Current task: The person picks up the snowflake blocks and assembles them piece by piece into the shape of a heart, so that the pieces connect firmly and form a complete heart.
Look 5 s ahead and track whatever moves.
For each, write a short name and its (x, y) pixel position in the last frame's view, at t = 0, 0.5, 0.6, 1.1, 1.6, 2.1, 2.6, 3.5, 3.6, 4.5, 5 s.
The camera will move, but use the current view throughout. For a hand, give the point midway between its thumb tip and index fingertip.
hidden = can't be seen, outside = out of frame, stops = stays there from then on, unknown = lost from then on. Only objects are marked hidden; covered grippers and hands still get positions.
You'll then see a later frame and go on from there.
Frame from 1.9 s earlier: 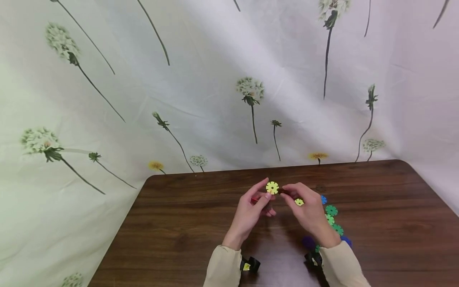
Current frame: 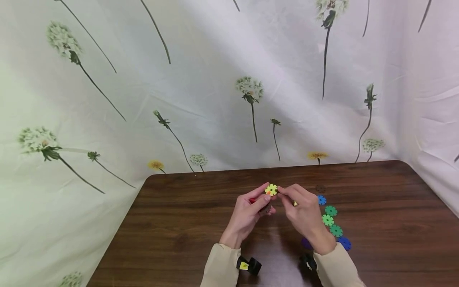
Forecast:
chain of linked snowflake blocks: (270, 192) (271, 193) (270, 193) (263, 196) (263, 199) (265, 201) (264, 200) (261, 194) stops
right hand: (269, 193) (270, 195) (269, 194) (264, 197) (263, 201) (265, 202) (264, 200) (312, 181) (320, 183) (320, 211) (322, 213)

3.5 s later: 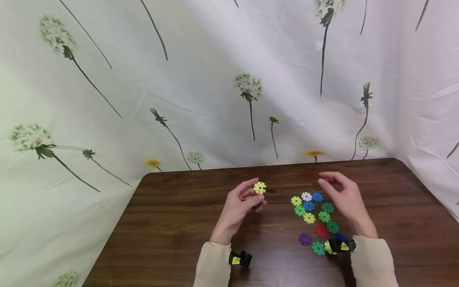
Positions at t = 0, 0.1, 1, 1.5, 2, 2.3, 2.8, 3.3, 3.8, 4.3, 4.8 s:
green snowflake block: (327, 208) (327, 208) (327, 208) (329, 209) (331, 209) (335, 203) (337, 190) (319, 185) (291, 188) (281, 190) (279, 192)
right hand: (309, 178) (317, 180) (317, 209) (319, 210) (321, 209) (326, 202) (330, 187) (310, 183) (283, 186) (273, 189) (270, 190)

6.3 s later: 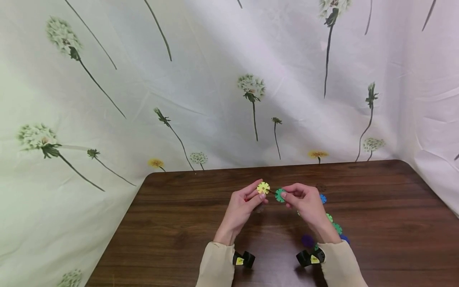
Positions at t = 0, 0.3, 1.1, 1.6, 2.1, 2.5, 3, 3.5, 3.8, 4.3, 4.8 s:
right hand: (271, 192) (269, 191) (273, 188) (285, 184) (318, 185) (323, 199) (316, 214) (314, 214) (315, 216) (317, 215) (318, 214)

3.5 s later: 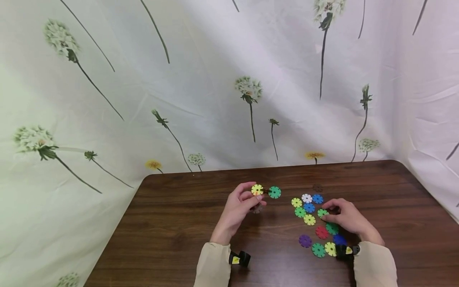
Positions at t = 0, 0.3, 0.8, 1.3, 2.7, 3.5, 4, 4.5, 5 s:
chain of linked snowflake blocks: (257, 192) (256, 192) (256, 192) (256, 192) (252, 191) (254, 190) (253, 193) (251, 199) (249, 199)
green snowflake block: (275, 192) (274, 193) (274, 192) (274, 192) (267, 185) (271, 189) (270, 189) (265, 190) (264, 191)
light green snowflake block: (323, 214) (323, 214) (323, 214) (324, 213) (309, 187) (281, 195) (279, 194) (273, 193) (272, 194)
right hand: (311, 214) (312, 216) (314, 215) (315, 214) (301, 187) (274, 196) (272, 195) (266, 197) (263, 197)

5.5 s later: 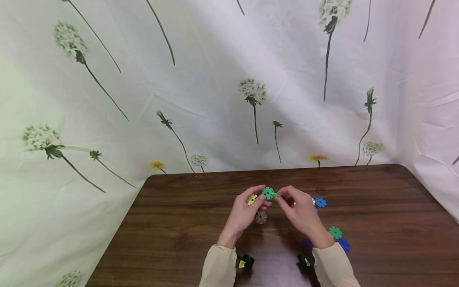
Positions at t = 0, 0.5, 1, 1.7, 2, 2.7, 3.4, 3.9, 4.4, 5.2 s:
green snowflake block: (335, 233) (335, 233) (335, 233) (335, 233) (334, 232) (333, 222) (335, 222) (338, 215) (322, 199) (287, 199)
right hand: (267, 198) (267, 197) (300, 186) (326, 216) (323, 225) (322, 223) (325, 223) (329, 213) (315, 197) (280, 197)

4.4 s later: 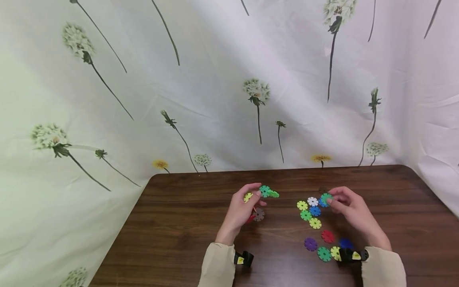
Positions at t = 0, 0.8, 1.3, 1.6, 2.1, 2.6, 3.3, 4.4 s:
green snowflake block: (326, 199) (291, 199) (287, 197) (286, 195) (284, 196) (281, 196) stops
right hand: (318, 197) (283, 196) (280, 195) (280, 194) (277, 194) stops

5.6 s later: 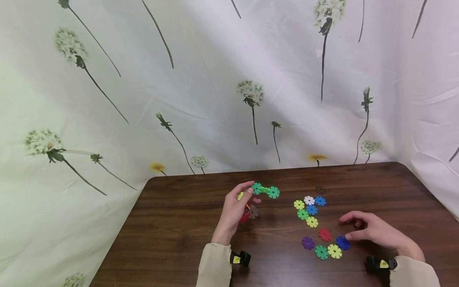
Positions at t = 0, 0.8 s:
dark blue snowflake block: (343, 242) (337, 229)

